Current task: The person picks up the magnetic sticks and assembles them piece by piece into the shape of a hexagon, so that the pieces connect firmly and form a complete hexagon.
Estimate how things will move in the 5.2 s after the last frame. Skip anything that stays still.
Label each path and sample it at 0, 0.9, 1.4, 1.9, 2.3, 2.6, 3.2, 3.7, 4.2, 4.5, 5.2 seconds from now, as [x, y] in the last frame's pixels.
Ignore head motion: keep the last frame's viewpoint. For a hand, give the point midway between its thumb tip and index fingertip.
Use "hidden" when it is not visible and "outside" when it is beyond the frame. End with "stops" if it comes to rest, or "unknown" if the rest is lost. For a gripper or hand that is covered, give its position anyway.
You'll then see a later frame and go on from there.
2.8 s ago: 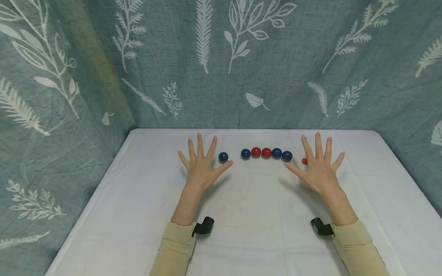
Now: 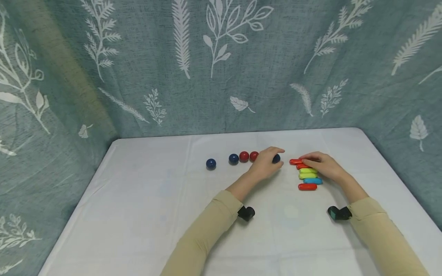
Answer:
blue magnetic ball: [276, 159] [276, 172] [259, 184] [239, 197] [227, 205] [224, 208] [222, 210] stops
red magnetic stick: [297, 162] [297, 162] [297, 162] [297, 162] [297, 162] [297, 162] [295, 162] [280, 166] [264, 180] [251, 191] [233, 204]
left hand: [273, 156] [269, 171] [251, 183] [235, 195] [222, 203] [218, 206] [215, 209] stops
right hand: [290, 158] [290, 159] [290, 159] [290, 160] [291, 160] [290, 159] [287, 159] [273, 165] [255, 179] [241, 191] [223, 203]

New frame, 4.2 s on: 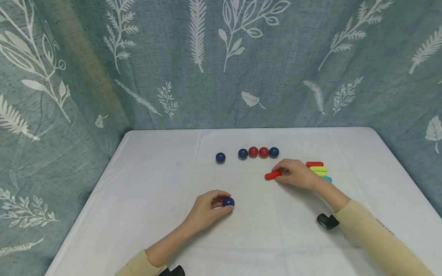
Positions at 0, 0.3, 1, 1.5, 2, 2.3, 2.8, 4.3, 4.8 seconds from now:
red magnetic stick: [273, 176] [260, 186] [241, 197] [242, 198] [242, 197] [242, 197] [242, 197] stops
blue magnetic ball: [274, 153] [274, 153] [274, 153] [274, 153] [274, 152] [276, 156] [269, 174] [250, 192] [249, 193]
left hand: [223, 200] [223, 200] [223, 201] [223, 201] [223, 201] [223, 201] [223, 202] [240, 190] [241, 191]
right hand: [264, 175] [250, 185] [232, 196] [246, 168] [262, 151] [263, 156] [255, 173] [244, 190] [278, 166]

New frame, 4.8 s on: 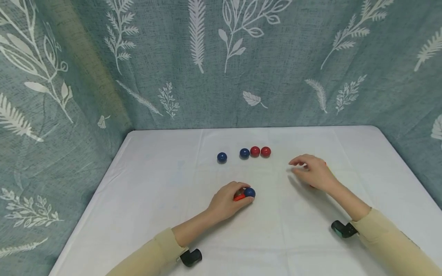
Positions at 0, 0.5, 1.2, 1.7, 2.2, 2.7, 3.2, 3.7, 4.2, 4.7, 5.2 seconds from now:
blue magnetic ball: [250, 193] [248, 193] [247, 194] [245, 194] [244, 195] [237, 195] [235, 195] [235, 195] [230, 196] stops
red magnetic stick: [314, 163] [312, 163] [281, 174] [262, 186] [258, 191] [252, 192] [250, 193] [251, 193] [245, 192] [243, 191] [242, 193]
red magnetic ball: [266, 152] [266, 152] [266, 152] [266, 152] [266, 152] [266, 152] [266, 152] [266, 152] [265, 167] [259, 185] [256, 188]
left hand: [242, 191] [240, 192] [239, 192] [237, 192] [236, 193] [239, 194] [237, 194] [236, 194] [232, 194] stops
right hand: [280, 166] [293, 162] [266, 174] [248, 187] [243, 191] [242, 190] [257, 152] [256, 151] [254, 167] [247, 184] [244, 187]

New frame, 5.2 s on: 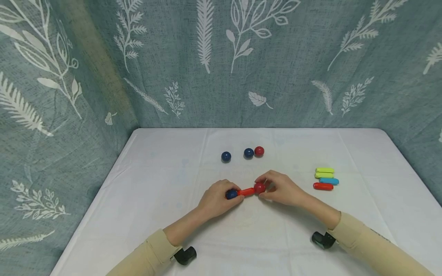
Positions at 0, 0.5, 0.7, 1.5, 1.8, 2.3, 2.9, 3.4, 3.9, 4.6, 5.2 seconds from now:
blue magnetic ball: hidden [204, 207] [203, 208] [193, 210] [193, 210] [193, 210] [193, 210] [186, 212] [182, 213] stops
red magnetic stick: hidden [214, 202] [215, 201] [205, 204] [204, 204] [205, 204] [204, 204] [201, 205] [197, 206] stops
blue magnetic ball: [231, 195] hidden hidden hidden hidden hidden hidden [213, 198] [210, 198] stops
red magnetic ball: [260, 188] [261, 188] [260, 188] [252, 191] [252, 190] [251, 191] [251, 191] [246, 192] [242, 192] stops
yellow magnetic stick: [325, 170] [325, 170] [325, 170] [316, 168] [302, 170] [276, 184] [265, 189] [259, 190] [255, 191] stops
red magnetic ball: [259, 152] [259, 152] [259, 152] [259, 152] [259, 152] [259, 152] [259, 152] [259, 152] [259, 152] [264, 157] [271, 176]
left hand: [233, 193] [251, 187] [252, 187] [244, 189] [244, 189] [244, 189] [243, 189] [246, 190] [243, 191] stops
right hand: [248, 187] [254, 187] [262, 183] [297, 166] [286, 169] [262, 183] [250, 189] [249, 190] [251, 158] [250, 157] [255, 177]

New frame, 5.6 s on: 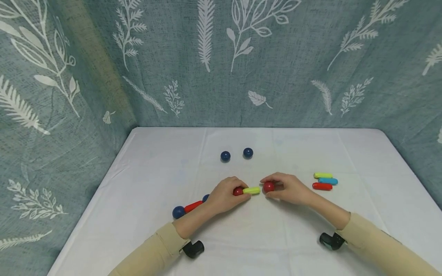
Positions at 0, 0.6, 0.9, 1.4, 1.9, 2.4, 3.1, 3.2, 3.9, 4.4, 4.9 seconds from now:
blue magnetic ball: [179, 212] [179, 213] [179, 213] [178, 213] [172, 211] [169, 211] [167, 212] [167, 211] [160, 213] [155, 213] [155, 213]
red magnetic stick: [193, 206] [193, 206] [194, 206] [193, 206] [187, 206] [184, 206] [182, 207] [182, 207] [175, 207] [171, 208] [171, 208]
blue magnetic ball: [206, 198] [206, 197] [208, 200] [208, 201] [202, 201] [199, 200] [198, 201] [197, 202] [190, 202] [186, 203] [186, 203]
red magnetic stick: hidden hidden [218, 197] [219, 197] [213, 198] [211, 198] [209, 198] [208, 199] [205, 200] [201, 200] [201, 200]
red magnetic ball: [238, 192] [239, 192] hidden hidden hidden hidden hidden hidden hidden [213, 196] [213, 196]
yellow magnetic stick: [251, 190] [251, 191] [254, 191] [254, 191] [249, 194] [246, 194] [245, 193] [244, 194] [243, 196] hidden hidden
red magnetic ball: [269, 186] [266, 188] [266, 188] [265, 189] [261, 192] [258, 192] [256, 192] [256, 192] [249, 192] [245, 193] [245, 193]
yellow magnetic stick: [323, 176] [323, 176] [323, 176] [323, 176] [319, 174] [290, 181] [271, 191] [271, 191] [264, 193] [259, 192] [260, 193]
left hand: [240, 191] [242, 191] [253, 188] [256, 188] [253, 191] [249, 191] [247, 191] stops
right hand: [254, 187] [252, 188] [256, 188] [274, 181] [300, 172] [274, 180] [256, 192] [255, 192] [253, 192] [249, 180] [242, 155]

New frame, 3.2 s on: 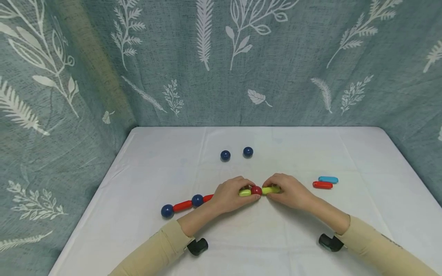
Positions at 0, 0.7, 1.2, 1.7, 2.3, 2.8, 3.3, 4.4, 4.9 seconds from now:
blue magnetic ball: [167, 211] [160, 212] [155, 213] [155, 213] [156, 213] [155, 212] [155, 214] hidden [188, 220]
red magnetic stick: [182, 206] [176, 207] [171, 207] [171, 207] [171, 208] [171, 207] [171, 208] hidden [196, 205]
blue magnetic ball: [198, 201] [191, 201] [186, 203] [186, 203] [186, 203] [186, 202] [185, 203] [197, 191] [201, 189]
red magnetic stick: [209, 198] [205, 199] [202, 199] [201, 200] [202, 200] [201, 200] [201, 199] [211, 188] [214, 183]
red magnetic ball: hidden hidden [213, 195] [213, 195] [213, 195] [212, 194] [212, 193] [224, 184] [226, 177]
yellow magnetic stick: [244, 192] [243, 194] hidden hidden hidden hidden hidden [238, 180] [239, 172]
red magnetic ball: [256, 191] [249, 191] [245, 191] [245, 192] [245, 192] [245, 191] [244, 188] [251, 176] [250, 167]
yellow magnetic stick: [271, 190] [265, 191] [260, 191] [260, 191] [260, 192] [260, 191] [259, 186] [265, 174] [264, 169]
blue magnetic ball: [248, 152] [248, 152] [248, 152] [248, 152] [252, 158] [264, 172] [274, 182] [278, 172] [277, 169]
left hand: [247, 190] [248, 192] [246, 192] [245, 192] [245, 193] [245, 192] [244, 188] [198, 186] [192, 198]
right hand: [256, 191] [253, 191] [249, 179] [242, 154] [240, 157] [252, 171] [260, 182] [258, 175] [258, 170]

